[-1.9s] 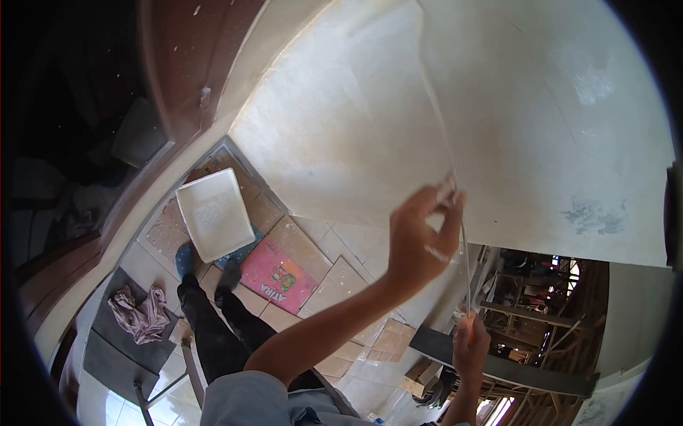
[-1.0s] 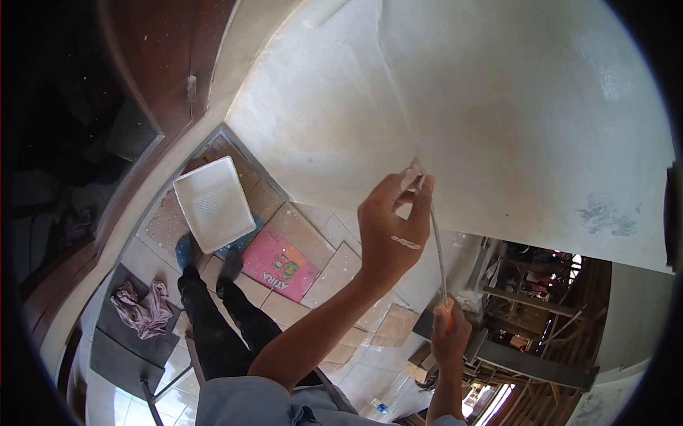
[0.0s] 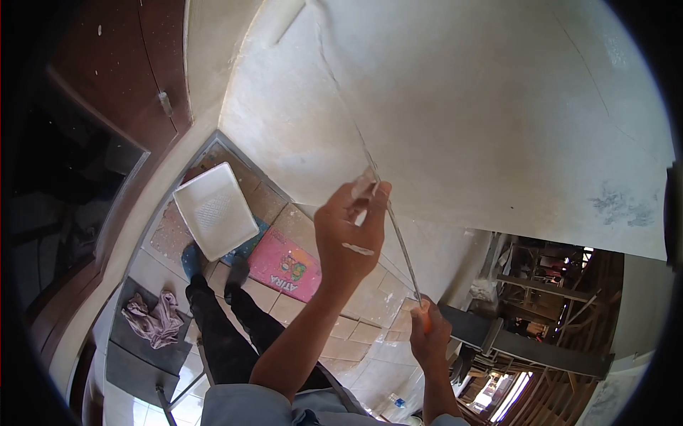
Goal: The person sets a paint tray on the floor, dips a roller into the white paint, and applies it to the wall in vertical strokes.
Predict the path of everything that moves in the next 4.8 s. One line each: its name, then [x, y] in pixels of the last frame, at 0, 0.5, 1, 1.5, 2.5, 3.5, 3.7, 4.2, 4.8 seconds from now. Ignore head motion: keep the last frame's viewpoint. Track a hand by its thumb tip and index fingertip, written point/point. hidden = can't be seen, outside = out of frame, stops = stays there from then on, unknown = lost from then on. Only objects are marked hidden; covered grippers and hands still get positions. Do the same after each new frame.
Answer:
long paint roller with orange handle: [367, 154] [388, 196] [393, 211] [382, 207] [348, 200] [334, 209] [374, 246] [380, 259] [375, 258]
left hand: [385, 187]/[385, 189] [405, 235]/[403, 231] [407, 256]/[404, 246] [396, 246]/[391, 246] [357, 230]/[354, 229] [347, 233]/[345, 233] [377, 275]/[377, 272] [382, 288]/[381, 283] [378, 286]/[375, 278]
right hand: [418, 312]/[423, 300] [418, 332]/[425, 322] [410, 339]/[416, 332] [405, 333]/[410, 325] [373, 319]/[379, 316] [365, 325]/[371, 329] [384, 344]/[390, 349] [382, 352]/[386, 357] [381, 354]/[386, 358]

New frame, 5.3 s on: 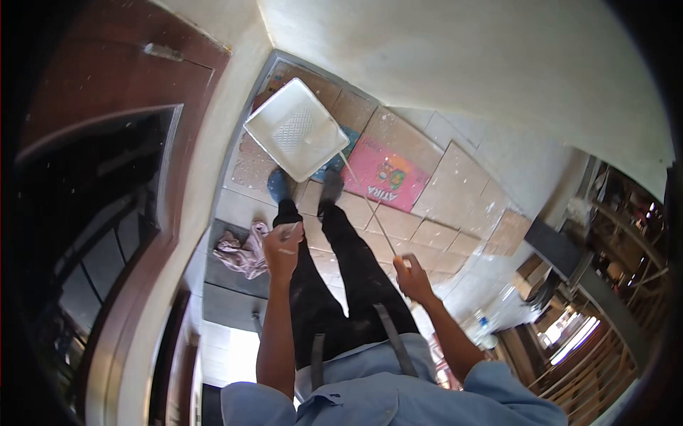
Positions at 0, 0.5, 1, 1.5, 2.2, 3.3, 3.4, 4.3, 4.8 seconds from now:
long paint roller with orange handle: [366, 200] [315, 157] [317, 151] [321, 152] [330, 164] [331, 166] [331, 165] [331, 173] [325, 179]
left hand: [298, 225]/[298, 227] [249, 267]/[250, 271] [249, 271]/[251, 274] [256, 272]/[257, 274] [257, 273]/[257, 275] [253, 275]/[256, 280] [252, 275]/[255, 278] [252, 267]/[254, 273] [247, 265]/[247, 266]
right hand: [396, 262]/[400, 262] [329, 180]/[332, 195] [330, 173]/[335, 187] [338, 173]/[342, 189] [353, 194]/[357, 208] [352, 196]/[357, 210] [350, 193]/[357, 205] [348, 209]/[351, 219] [339, 217]/[342, 233]

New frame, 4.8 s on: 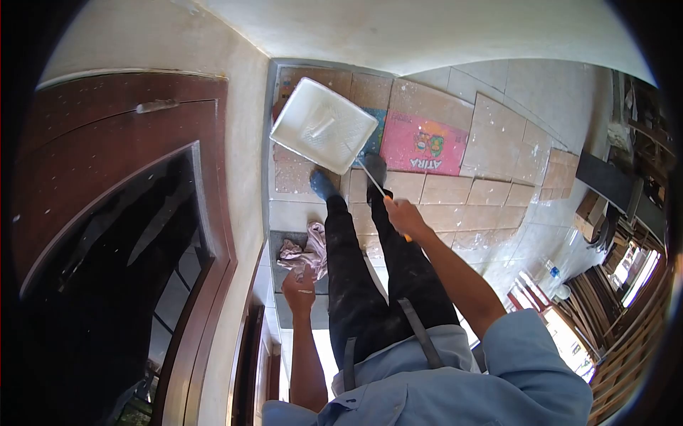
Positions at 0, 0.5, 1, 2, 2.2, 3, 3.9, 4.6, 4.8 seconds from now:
long paint roller with orange handle: [362, 165] [364, 172] [360, 134] [371, 147] [385, 154] [368, 130] [362, 114] [368, 112] [376, 111]
left hand: [306, 268]/[307, 269] [320, 245]/[321, 238] [300, 263]/[299, 259] [300, 267]/[299, 262] [302, 266]/[300, 261] [302, 266]/[301, 262] [301, 271]/[302, 266] [307, 276]/[309, 273] [311, 276]/[312, 274]
right hand: [385, 198]/[393, 213] [390, 228]/[382, 242] [377, 167]/[367, 180] [403, 187]/[387, 202] [428, 231]/[409, 247] [398, 169]/[388, 184] [388, 137]/[383, 147] [390, 135]/[392, 147] [403, 143]/[405, 153]

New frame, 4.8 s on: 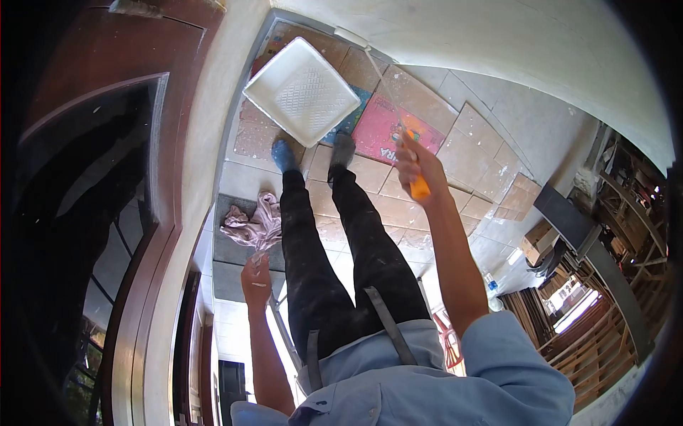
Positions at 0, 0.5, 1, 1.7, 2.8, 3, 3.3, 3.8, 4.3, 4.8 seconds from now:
long paint roller with orange handle: [387, 92] [384, 85] [405, 95] [386, 80] [391, 83] [406, 98] [406, 95] [413, 100] [430, 112] [456, 127]
left hand: [264, 257]/[264, 254] [276, 252]/[276, 250] [276, 250]/[276, 248] [272, 248]/[274, 246] [273, 247]/[275, 244] [271, 249]/[271, 246] [278, 244]/[280, 241] [280, 246]/[281, 244] [304, 251]/[304, 255] [298, 251]/[298, 254]
right hand: [406, 134]/[406, 145] [403, 117]/[406, 128] [436, 126]/[432, 135] [403, 94]/[407, 105] [408, 101]/[411, 109] [431, 127]/[433, 135] [427, 125]/[429, 133] [441, 133]/[441, 140] [461, 156]/[458, 163] [492, 194]/[486, 194]

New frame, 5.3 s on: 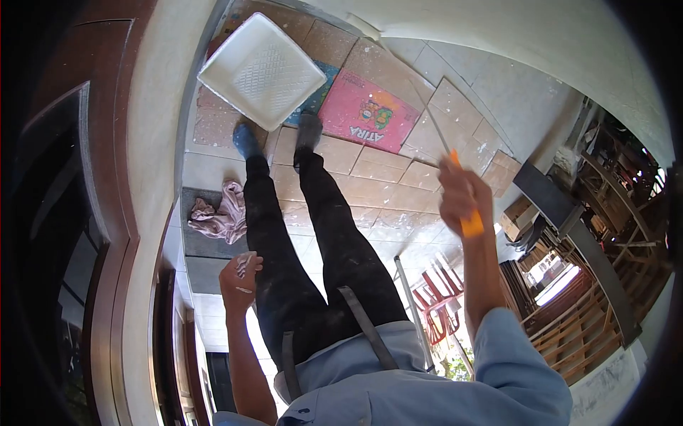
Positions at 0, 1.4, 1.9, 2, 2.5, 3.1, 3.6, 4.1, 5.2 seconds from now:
long paint roller with orange handle: [424, 101] [429, 114] [422, 107] [424, 107] [427, 106] [409, 97] [395, 96] [411, 104] [382, 91]
right hand: [458, 166]/[458, 170] [471, 239]/[466, 228] [468, 233]/[461, 223] [470, 238]/[470, 232] [479, 234]/[473, 226] [466, 214]/[459, 210] [453, 200]/[455, 201] [467, 228]/[460, 222] [401, 133]/[396, 149]

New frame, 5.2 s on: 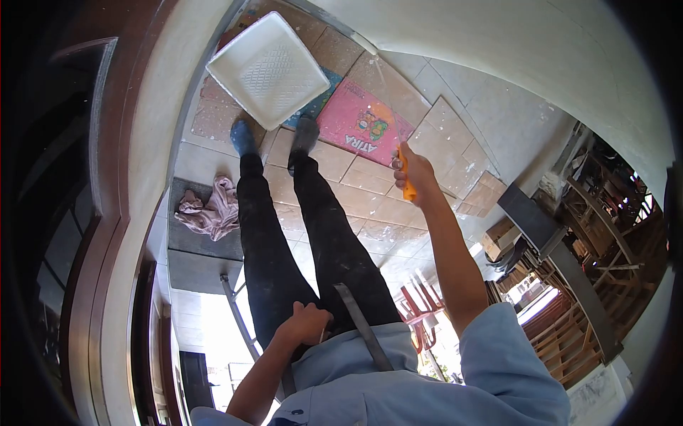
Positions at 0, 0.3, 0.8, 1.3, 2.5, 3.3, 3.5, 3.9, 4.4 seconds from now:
long paint roller with orange handle: [388, 101] [375, 87] [371, 89] [376, 95] [377, 107] [371, 98] [385, 111] stops
left hand: [324, 334]/[327, 324] [322, 324]/[319, 312] [321, 342]/[327, 324] [318, 322]/[320, 306] [232, 264]/[233, 266] stops
right hand: [403, 142]/[396, 156] [383, 118]/[379, 131] [380, 119]/[378, 134] [389, 130]/[384, 141] [386, 154]/[380, 168] [384, 131]/[377, 143] [397, 159]/[388, 172] [392, 154]/[383, 165] [395, 151]/[384, 165]

